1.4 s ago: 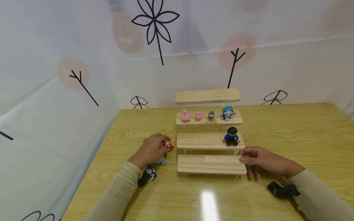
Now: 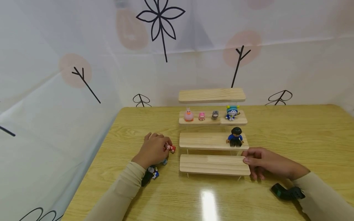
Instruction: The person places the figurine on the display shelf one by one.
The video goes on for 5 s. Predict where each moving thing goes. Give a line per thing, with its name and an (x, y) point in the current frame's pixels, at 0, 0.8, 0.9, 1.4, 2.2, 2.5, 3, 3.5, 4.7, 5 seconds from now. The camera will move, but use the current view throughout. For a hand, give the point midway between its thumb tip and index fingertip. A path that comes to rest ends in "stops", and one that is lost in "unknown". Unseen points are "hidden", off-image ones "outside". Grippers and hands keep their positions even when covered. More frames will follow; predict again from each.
pink Piglet figurine: (171, 148) (171, 146) (171, 146) (170, 144) (168, 136) (168, 132) (177, 135) (187, 137) (210, 134) (213, 135)
left hand: (175, 148) (176, 146) (176, 146) (176, 143) (175, 133) (176, 130) (183, 133) (195, 135) (219, 133) (222, 134)

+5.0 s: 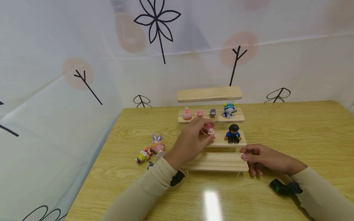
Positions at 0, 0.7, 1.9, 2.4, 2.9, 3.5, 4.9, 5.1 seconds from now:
pink Piglet figurine: (211, 132) (215, 133) (218, 134) stops
left hand: (220, 132) (225, 132) (227, 132) (212, 135) (185, 136) (161, 132) (157, 146) (157, 148)

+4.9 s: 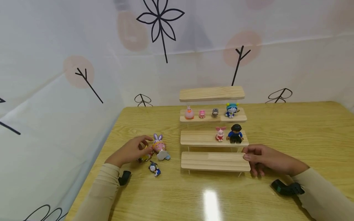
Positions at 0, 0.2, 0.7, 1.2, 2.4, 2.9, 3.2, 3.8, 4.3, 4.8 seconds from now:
pink bear figurine with red hat: (146, 153) (147, 152) (146, 151) (146, 147) (147, 137) (150, 135) (153, 134) (164, 131) (178, 130) (190, 129)
left hand: (158, 146) (159, 148) (158, 151) (157, 148) (158, 137) (161, 134) (163, 133) (174, 128) (186, 128) (199, 126)

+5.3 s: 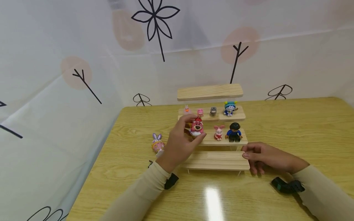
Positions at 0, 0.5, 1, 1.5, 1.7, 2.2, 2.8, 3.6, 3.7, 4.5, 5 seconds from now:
pink bear figurine with red hat: (196, 128) (203, 128) stops
left hand: (207, 126) (213, 126) (213, 127) (213, 127) (214, 127) (213, 128) (184, 122) (156, 125) (157, 125) (158, 131) (159, 134)

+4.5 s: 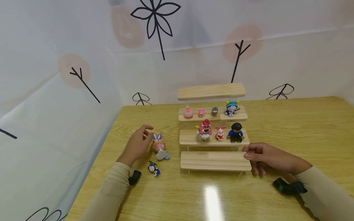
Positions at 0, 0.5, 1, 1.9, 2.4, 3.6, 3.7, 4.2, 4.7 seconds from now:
blue and white figurine with dark helmet: (154, 169) (154, 169) (154, 169) (154, 169) (154, 169) (152, 168) (152, 166) (156, 159) (163, 148)
left hand: (158, 131) (159, 134) (155, 140) (157, 160) (159, 168) (157, 168) (157, 167) (162, 159) (170, 147)

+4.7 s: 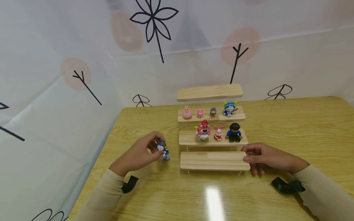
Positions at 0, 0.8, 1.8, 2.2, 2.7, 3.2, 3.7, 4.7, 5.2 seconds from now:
blue and white figurine with dark helmet: (163, 149) (178, 138) (187, 135) stops
left hand: (170, 148) (185, 139) (195, 134) (195, 133) (195, 132) (195, 133) (180, 125) (157, 130) (160, 135)

